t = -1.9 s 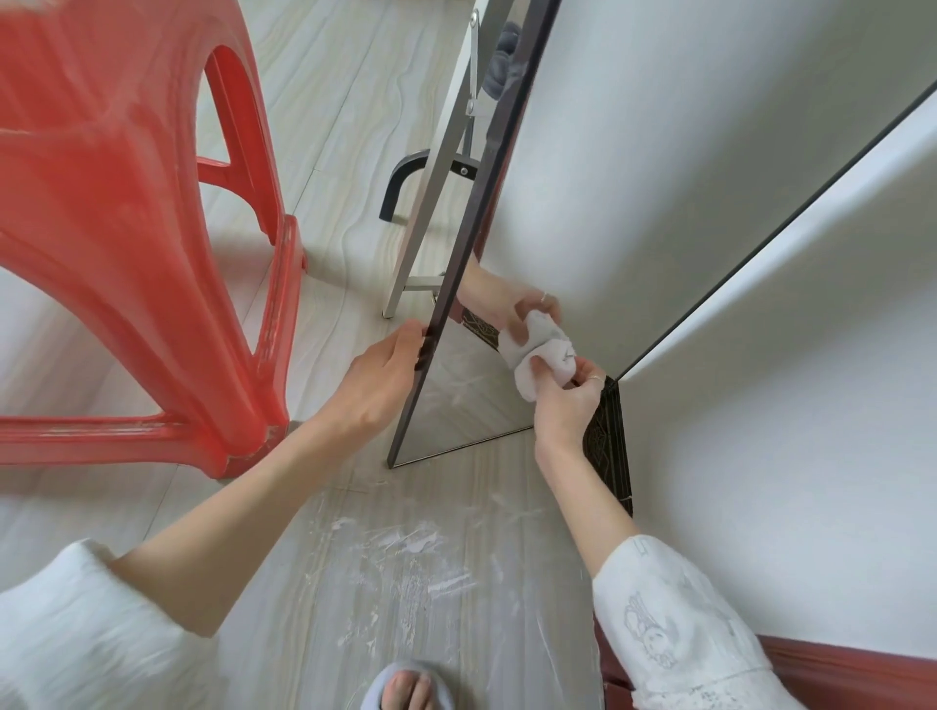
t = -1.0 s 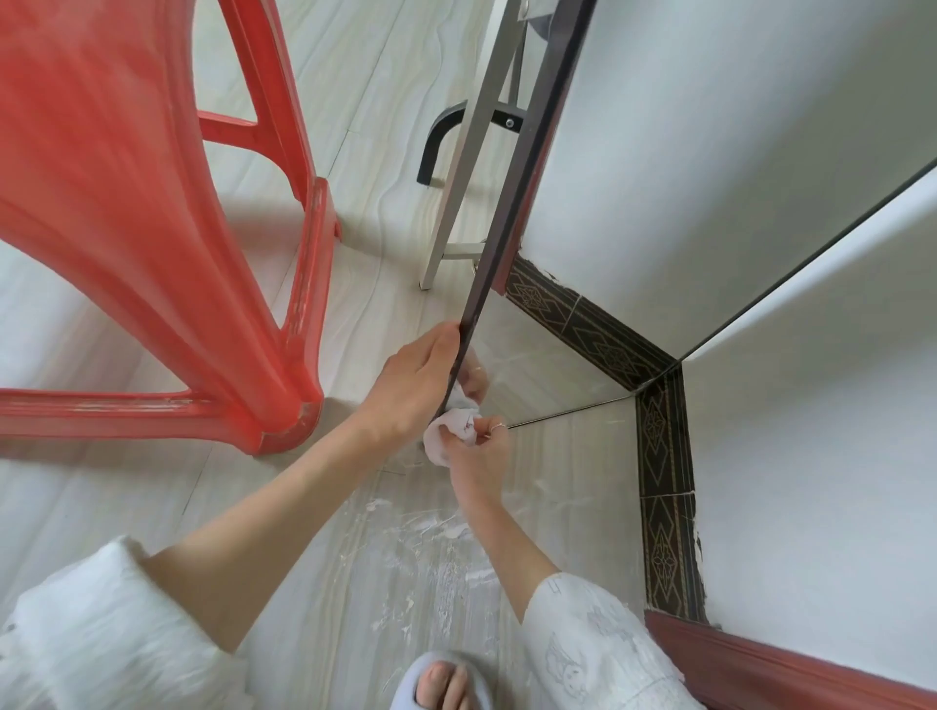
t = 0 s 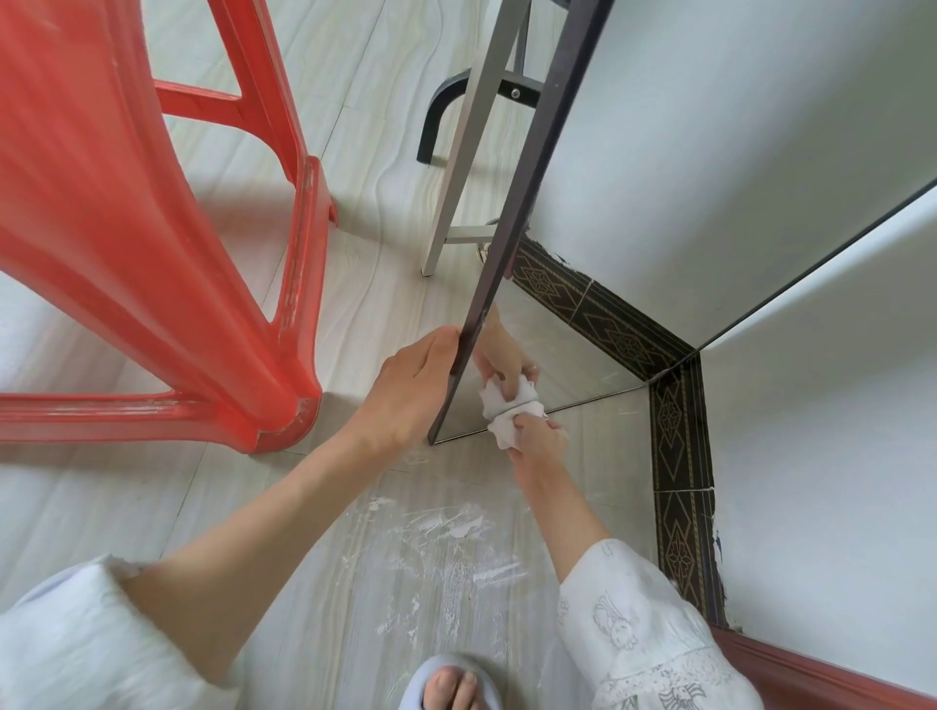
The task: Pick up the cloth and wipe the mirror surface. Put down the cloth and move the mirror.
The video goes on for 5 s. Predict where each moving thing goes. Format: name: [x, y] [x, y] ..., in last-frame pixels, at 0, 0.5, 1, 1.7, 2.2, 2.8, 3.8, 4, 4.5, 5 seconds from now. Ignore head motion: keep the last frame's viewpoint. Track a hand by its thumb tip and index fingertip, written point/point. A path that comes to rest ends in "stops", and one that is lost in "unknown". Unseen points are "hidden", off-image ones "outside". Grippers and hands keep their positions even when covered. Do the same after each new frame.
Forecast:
white cloth: [512, 425] [506, 400] [559, 307] [563, 309] hidden hidden hidden hidden hidden hidden
black-framed standing mirror: [695, 161] [764, 106] outside outside outside hidden hidden hidden hidden hidden
left hand: [451, 328]/[473, 360] [450, 311]/[478, 349] [453, 237]/[494, 275] [467, 186]/[529, 224] outside/[574, 13] outside unknown
right hand: [508, 426]/[525, 414] [502, 394]/[514, 381] [537, 306]/[537, 284] [535, 298]/[544, 290] outside [540, 132]/[475, 19] unknown

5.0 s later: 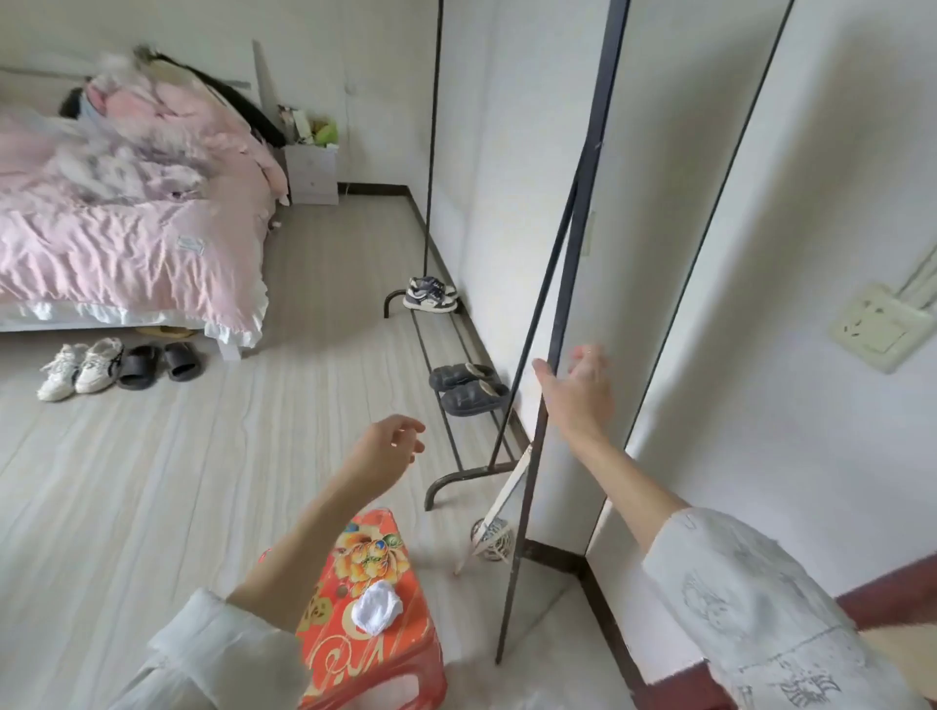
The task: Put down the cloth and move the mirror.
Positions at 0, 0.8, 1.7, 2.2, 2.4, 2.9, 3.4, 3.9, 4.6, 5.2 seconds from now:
black-framed standing mirror: [615, 307] [637, 286] [742, 332] [925, 375] outside outside outside outside outside hidden
left hand: [406, 427]/[423, 429] [483, 336]/[496, 341] [608, 356]/[623, 364] [711, 381]/[733, 387] [741, 382]/[744, 374] [770, 313]/[719, 299] [784, 266]/[771, 293] [750, 300]/[741, 309] [823, 409]/[769, 437] unknown
right hand: [538, 357]/[568, 354] [560, 295]/[625, 267] [750, 383]/[776, 372] outside outside outside outside outside outside unknown

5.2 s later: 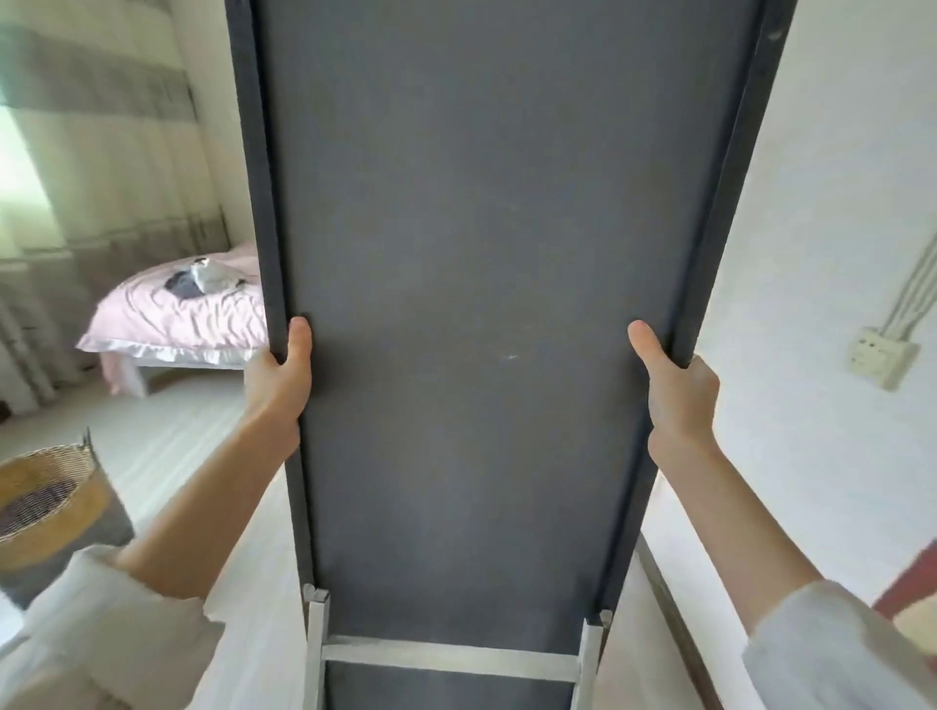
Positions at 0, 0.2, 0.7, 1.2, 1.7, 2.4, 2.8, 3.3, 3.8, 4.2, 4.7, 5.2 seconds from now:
black-framed standing mirror: [480, 337] [342, 329] [212, 272] [217, 196] [314, 180] [396, 173] [430, 174] [450, 170] [473, 172] [486, 174] [506, 183] [505, 188]
left hand: [293, 313]/[291, 329] [123, 306]/[132, 320] [9, 257]/[24, 291] [97, 187]/[109, 212] [239, 176]/[244, 189] [357, 173]/[360, 181] [396, 173]/[398, 181] [421, 171]/[423, 177] [448, 174]/[449, 178] [461, 175]/[461, 181] [483, 184]/[482, 186] [484, 190]/[484, 194]
right hand: [638, 320]/[645, 354] [490, 310]/[498, 334] [321, 256]/[336, 266] [295, 183]/[307, 186] [358, 173]/[366, 178] [423, 163]/[429, 167] [454, 165]/[459, 169] [472, 162]/[476, 166] [493, 170]/[497, 172] [504, 171]/[508, 173] [524, 183]/[527, 185] [523, 186]/[524, 187]

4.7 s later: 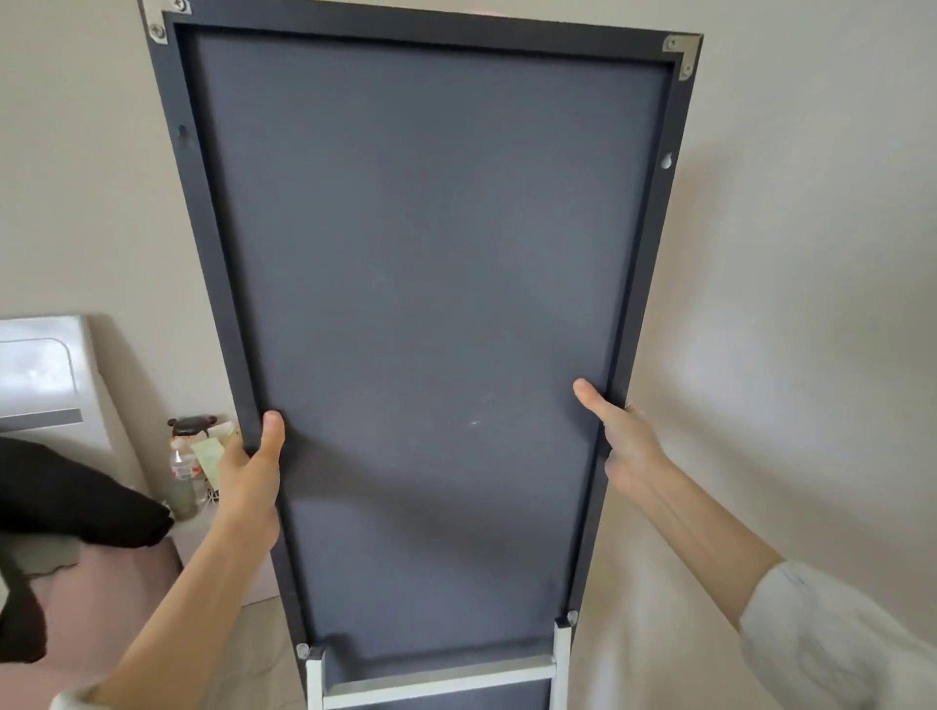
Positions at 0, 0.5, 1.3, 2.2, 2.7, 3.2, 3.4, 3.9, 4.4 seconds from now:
black-framed standing mirror: [436, 388] [424, 383] [425, 397] [562, 462] [558, 454] [576, 460] [556, 466] [513, 577] [497, 585]
left hand: [274, 411]/[270, 411] [293, 429]/[300, 445] [324, 449]/[286, 454] [555, 499]/[548, 528] [549, 546]/[554, 559] [593, 531]/[576, 498] [571, 565]/[553, 529] [528, 708]/[514, 665] [513, 688]/[501, 672]
right hand: [568, 382]/[577, 380] [522, 356]/[522, 353] [455, 406]/[509, 389] [564, 438]/[546, 412] [561, 439]/[542, 400] [599, 476]/[578, 445] [618, 595]/[598, 590] outside outside

